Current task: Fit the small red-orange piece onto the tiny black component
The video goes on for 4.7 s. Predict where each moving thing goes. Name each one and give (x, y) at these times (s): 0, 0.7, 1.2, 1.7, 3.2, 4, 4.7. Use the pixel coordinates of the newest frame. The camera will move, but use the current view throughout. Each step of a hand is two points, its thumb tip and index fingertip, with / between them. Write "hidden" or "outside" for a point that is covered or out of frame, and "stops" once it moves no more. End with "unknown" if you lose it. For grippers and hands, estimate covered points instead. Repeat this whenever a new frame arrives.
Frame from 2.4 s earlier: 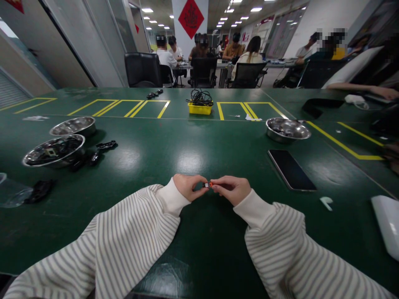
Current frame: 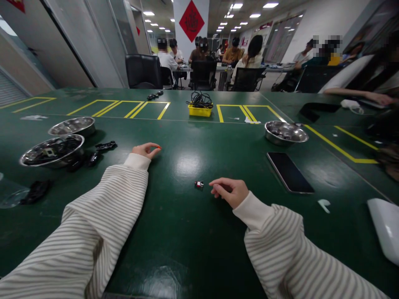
tiny black component: (199, 184) (199, 184) (206, 185) (206, 184) (141, 148) (206, 189) hidden
small red-orange piece: (160, 148) (213, 181) (212, 181) (210, 183) (150, 150) (150, 150) (212, 183)
left hand: (161, 150)/(158, 148) (202, 187)/(201, 175) (206, 188)/(205, 182) (207, 188)/(205, 182) (143, 152)/(139, 148) (156, 147)/(149, 147) (208, 187)/(210, 180)

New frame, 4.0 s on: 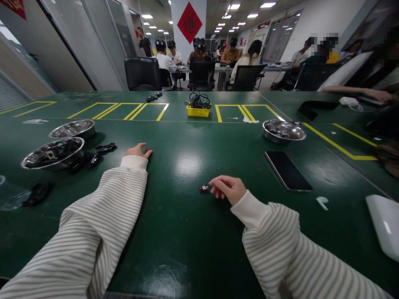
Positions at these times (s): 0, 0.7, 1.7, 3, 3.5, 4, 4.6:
tiny black component: (204, 189) hidden (205, 185) (145, 152) (193, 175) (200, 185) (200, 185)
small red-orange piece: (150, 151) (210, 182) (209, 183) (150, 152) (155, 150) (155, 150) (205, 171)
left hand: (155, 148)/(148, 147) (206, 186)/(208, 179) (205, 188)/(201, 183) (148, 154)/(144, 151) (191, 178)/(189, 174) (160, 150)/(154, 147) (203, 174)/(203, 168)
right hand: (213, 181)/(210, 185) (211, 182)/(207, 185) (212, 187)/(207, 182) (213, 187)/(209, 172) (213, 187)/(207, 179) (213, 187)/(206, 180) (211, 180)/(206, 176)

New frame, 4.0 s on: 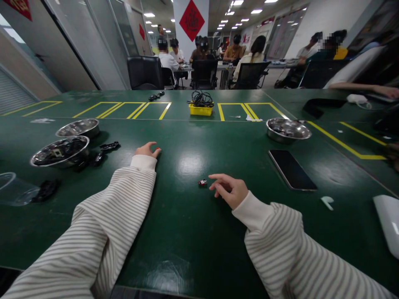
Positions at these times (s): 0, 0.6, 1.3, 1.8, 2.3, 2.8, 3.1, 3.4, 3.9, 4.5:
tiny black component: (203, 183) (203, 183) (204, 183) (207, 183) (207, 184) (202, 174) (192, 163) (152, 150) (192, 172) (202, 183)
small red-orange piece: (158, 149) (208, 169) (213, 183) (212, 183) (212, 184) (206, 172) (196, 162) (156, 151) (156, 150) hidden
left hand: (162, 149)/(156, 145) (205, 172)/(206, 167) (203, 185)/(200, 183) (206, 187)/(206, 182) (207, 187)/(206, 182) (203, 178)/(200, 173) (192, 165)/(188, 161) (156, 152)/(152, 149) (191, 174)/(188, 171) (160, 148)/(151, 150)
right hand: (215, 185)/(209, 179) (213, 178)/(208, 174) (213, 186)/(212, 185) (213, 186)/(210, 185) (215, 187)/(210, 185) (210, 194)/(206, 170) (212, 190)/(208, 170) (212, 190)/(208, 172) (214, 186)/(209, 174) (215, 186)/(209, 182)

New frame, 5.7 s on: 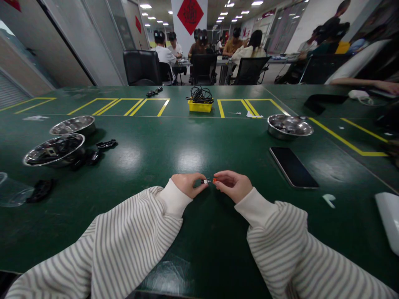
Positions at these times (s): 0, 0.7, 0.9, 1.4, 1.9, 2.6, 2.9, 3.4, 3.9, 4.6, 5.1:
tiny black component: (207, 181) (207, 184) (207, 183) (178, 156) (149, 150) (200, 180) (200, 180) (200, 180) (200, 180) (206, 184) (206, 185)
small red-orange piece: (214, 179) (212, 184) (211, 184) (182, 155) (153, 150) (153, 150) (154, 148) (212, 182) (214, 179) (212, 183) (211, 185)
left hand: (207, 184)/(202, 179) (209, 187)/(206, 182) (209, 187)/(206, 182) (181, 158)/(176, 156) (150, 154)/(148, 149) (177, 158)/(171, 150) (154, 149)/(150, 149) (211, 186)/(213, 178) (203, 183)/(200, 169) (204, 186)/(205, 181) (204, 188)/(205, 181)
right hand: (214, 184)/(213, 178) (213, 186)/(211, 183) (212, 186)/(213, 184) (217, 184)/(210, 178) (217, 186)/(210, 184) (217, 185)/(210, 184) (217, 185)/(210, 185) (212, 187)/(207, 186) (215, 182)/(213, 179) (212, 187)/(208, 184) (212, 188)/(208, 183)

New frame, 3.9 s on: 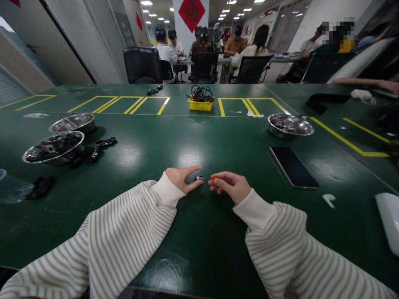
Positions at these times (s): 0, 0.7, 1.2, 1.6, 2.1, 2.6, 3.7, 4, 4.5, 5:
tiny black component: (199, 178) (205, 183) (205, 184) (205, 185) (172, 148) (157, 148) (200, 182) (200, 182) (200, 182) (204, 185)
small red-orange piece: (213, 178) (211, 182) (210, 184) (210, 183) (176, 148) hidden (182, 159) (211, 190) (213, 180) (211, 186)
left hand: (202, 182)/(199, 168) (203, 185)/(204, 180) (203, 187)/(204, 180) (204, 188)/(205, 181) (173, 153)/(169, 148) (159, 151)/(154, 146) (181, 161)/(180, 158) (210, 192)/(209, 189) (207, 190)/(199, 177) (202, 188)/(202, 184)
right hand: (214, 181)/(212, 178) (210, 186)/(208, 183) (211, 187)/(207, 182) (211, 186)/(206, 182) (215, 180)/(207, 179) (214, 182)/(208, 182) (213, 181)/(208, 183) (209, 187)/(206, 185) (212, 185)/(210, 177) (212, 188)/(208, 184)

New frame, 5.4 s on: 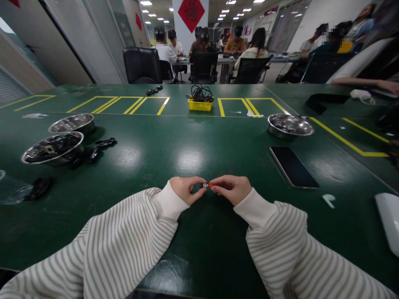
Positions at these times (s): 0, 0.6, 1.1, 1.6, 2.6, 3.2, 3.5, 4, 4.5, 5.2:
tiny black component: (205, 185) (204, 186) (205, 189) (204, 187) (160, 147) (193, 170) (202, 182) (202, 182) (202, 182) (207, 184)
small red-orange piece: (211, 185) (209, 187) (210, 189) (209, 187) (163, 147) (158, 143) (158, 143) (168, 146) (213, 180) (212, 181)
left hand: (204, 189)/(203, 184) (204, 190)/(205, 184) (204, 191)/(205, 186) (205, 191)/(205, 185) (162, 150)/(159, 146) (192, 173)/(189, 169) (196, 173)/(191, 163) (170, 147)/(168, 146) (210, 185)/(213, 177) (205, 188)/(204, 182)
right hand: (212, 189)/(209, 184) (213, 190)/(208, 187) (213, 190)/(209, 189) (212, 191)/(209, 187) (212, 191)/(207, 182) (213, 190)/(206, 188) (213, 190)/(207, 189) (211, 189)/(207, 187) (215, 183)/(212, 174) (213, 182)/(212, 179)

